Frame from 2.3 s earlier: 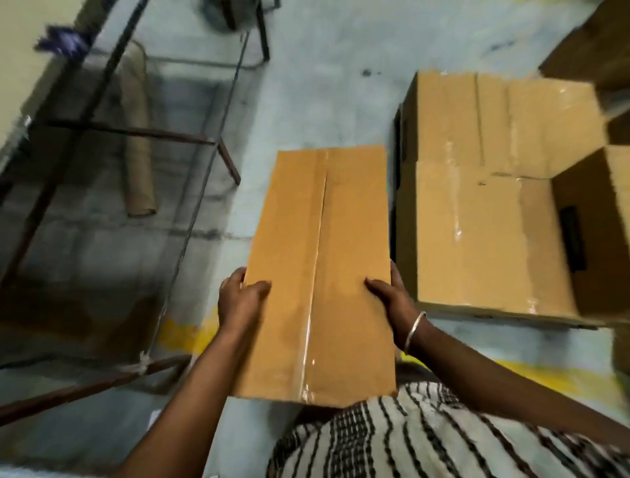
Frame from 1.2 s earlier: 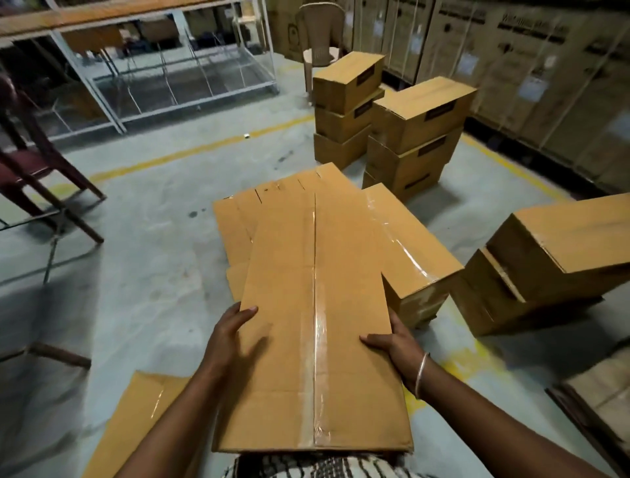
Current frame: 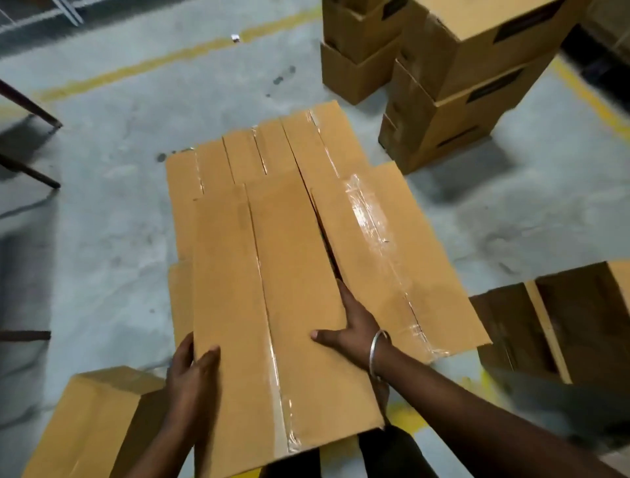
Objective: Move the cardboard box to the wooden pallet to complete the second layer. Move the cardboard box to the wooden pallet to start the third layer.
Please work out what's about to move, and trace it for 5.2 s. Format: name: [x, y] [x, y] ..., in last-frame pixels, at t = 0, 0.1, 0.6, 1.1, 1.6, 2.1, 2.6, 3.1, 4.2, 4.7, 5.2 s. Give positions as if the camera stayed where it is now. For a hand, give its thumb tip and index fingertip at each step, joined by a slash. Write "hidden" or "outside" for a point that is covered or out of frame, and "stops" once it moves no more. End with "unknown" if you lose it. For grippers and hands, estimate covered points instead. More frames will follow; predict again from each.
taped brown cardboard box: [271, 315] [277, 301] [293, 292] [291, 286] [291, 285] [291, 281] [290, 281] [294, 283] hidden hidden hidden
cross-taped brown cardboard box: [89, 424] [89, 424] [89, 424] [89, 424] [89, 424] [89, 424] [89, 424] [89, 424] [89, 424] [97, 444] [113, 442]
left hand: [214, 348]/[202, 329] [227, 341]/[212, 324] [259, 328]/[243, 314] [271, 336]/[253, 324] [272, 339]/[246, 331] [313, 330]/[282, 309] [313, 330]/[282, 310] [275, 346]/[248, 328] outside outside/[28, 469] [21, 474]/[33, 465]
right hand: [307, 333]/[328, 280] [315, 323]/[340, 272] [331, 313]/[348, 273] [343, 332]/[349, 285] [371, 397]/[366, 344] [390, 378]/[375, 337] [382, 376]/[371, 338] [335, 383]/[332, 359] outside/[78, 477] [101, 455]/[113, 459] outside

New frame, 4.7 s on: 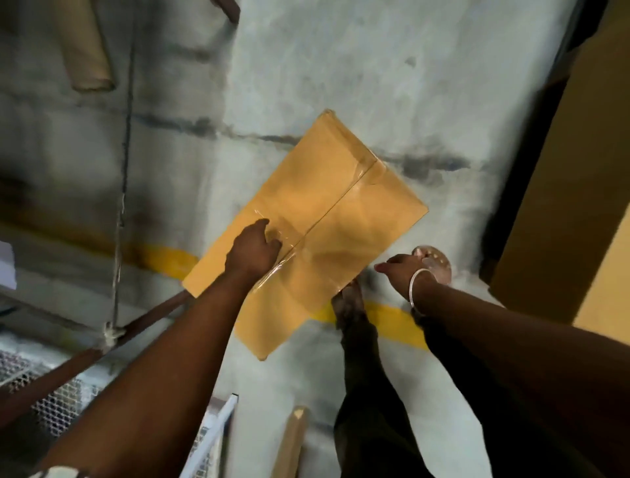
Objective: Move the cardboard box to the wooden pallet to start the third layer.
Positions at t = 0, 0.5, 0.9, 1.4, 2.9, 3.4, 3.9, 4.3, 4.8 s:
cross-taped brown cardboard box: [310, 222] [319, 226] [336, 174] [575, 270] outside outside outside outside outside
left hand: [277, 241]/[265, 222] [249, 219]/[254, 211] [204, 188]/[216, 158] [471, 397]/[420, 247] outside unknown
right hand: [375, 265]/[380, 274] [321, 279]/[332, 277] [372, 247]/[413, 210] unknown

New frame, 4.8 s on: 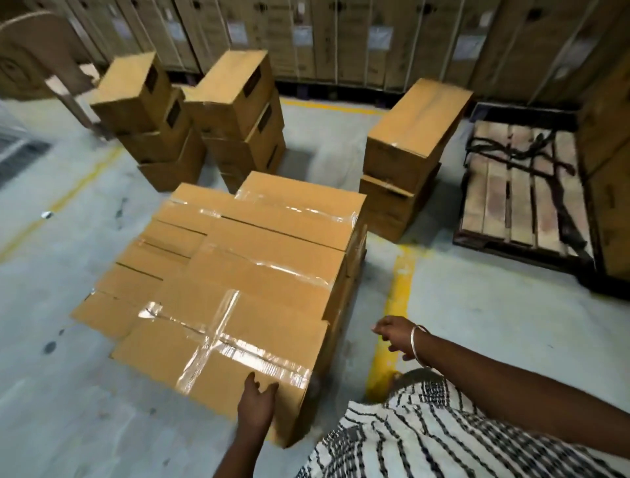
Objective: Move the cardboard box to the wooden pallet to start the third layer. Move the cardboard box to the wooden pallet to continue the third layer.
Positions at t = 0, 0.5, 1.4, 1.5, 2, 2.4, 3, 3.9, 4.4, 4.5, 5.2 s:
taped orange-brown cardboard box: [418, 123] [418, 123] [418, 123] [418, 123] [423, 117] [427, 111] [400, 68] [494, 306] outside outside outside
left hand: [275, 384]/[254, 376] [370, 279]/[349, 271] [403, 150]/[393, 149] [400, 140]/[390, 139] [383, 121]/[370, 122] [407, 110]/[398, 120] [412, 83]/[409, 85] [616, 333]/[606, 363] outside unknown
right hand: [374, 329]/[378, 334] [466, 251]/[466, 258] [462, 146]/[463, 148] [456, 138]/[457, 140] [431, 128]/[434, 133] [453, 110]/[463, 112] [445, 47]/[440, 42] [503, 228]/[454, 230] unknown

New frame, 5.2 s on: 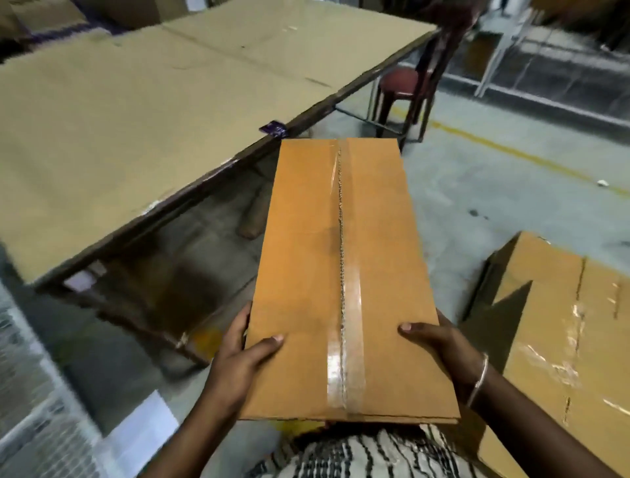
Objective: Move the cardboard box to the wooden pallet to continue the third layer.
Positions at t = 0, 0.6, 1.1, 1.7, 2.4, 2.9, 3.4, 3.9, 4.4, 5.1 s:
taped orange-brown cardboard box: [345, 271] [450, 136] [506, 78] [614, 47] outside outside outside outside outside outside
left hand: [285, 335]/[266, 299] [378, 177]/[379, 163] [439, 110]/[443, 103] [552, 61]/[560, 60] outside outside outside outside outside outside
right hand: [405, 333]/[394, 306] [471, 186]/[468, 184] [517, 120]/[518, 122] [598, 93]/[603, 99] outside outside outside outside outside outside

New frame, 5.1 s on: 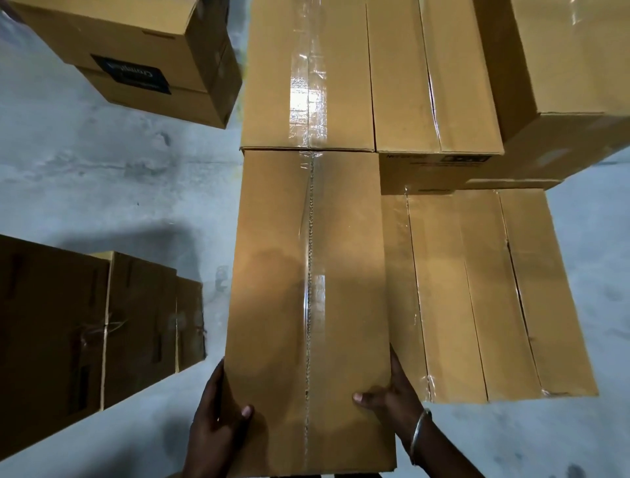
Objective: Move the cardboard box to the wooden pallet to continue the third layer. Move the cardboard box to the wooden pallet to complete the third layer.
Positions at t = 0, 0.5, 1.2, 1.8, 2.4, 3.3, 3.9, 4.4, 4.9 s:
taped orange-brown cardboard box: [310, 306] [308, 303] [309, 288] [298, 299] stops
left hand: [262, 399]/[229, 360] [257, 404]/[229, 361] [239, 471]/[214, 447] outside unknown
right hand: [353, 403]/[375, 342] [356, 404]/[375, 338] [365, 409]/[386, 374] outside outside unknown

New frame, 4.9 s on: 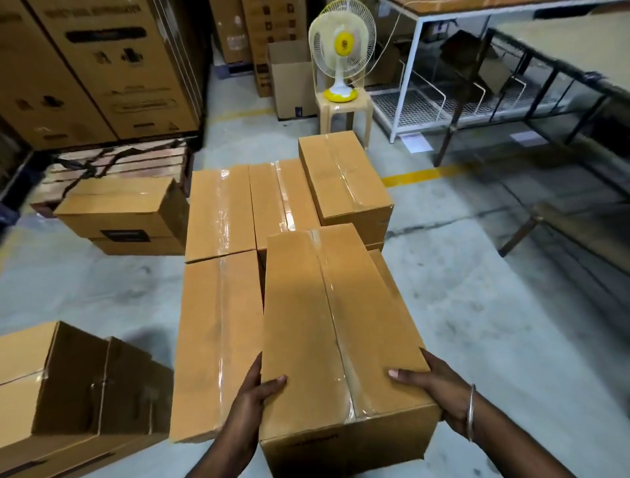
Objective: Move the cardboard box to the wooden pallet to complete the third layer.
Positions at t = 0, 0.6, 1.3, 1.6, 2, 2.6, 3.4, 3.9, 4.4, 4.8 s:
taped brown cardboard box: [337, 330] [312, 316] [308, 319] [306, 319] [306, 315] [304, 310] [297, 311] stops
left hand: [289, 385]/[277, 351] [284, 361]/[267, 337] [265, 368]/[247, 361] [242, 394]/[242, 410] [249, 398]/[263, 408] [247, 399]/[262, 402] [249, 394]/[258, 396] [210, 433]/[215, 432] outside outside
right hand: [391, 377]/[394, 351] [346, 366]/[357, 335] [343, 360]/[351, 343] [342, 348]/[349, 342] [348, 346]/[355, 350] [347, 368]/[350, 371] [337, 385]/[343, 373] [324, 392]/[325, 375] outside outside

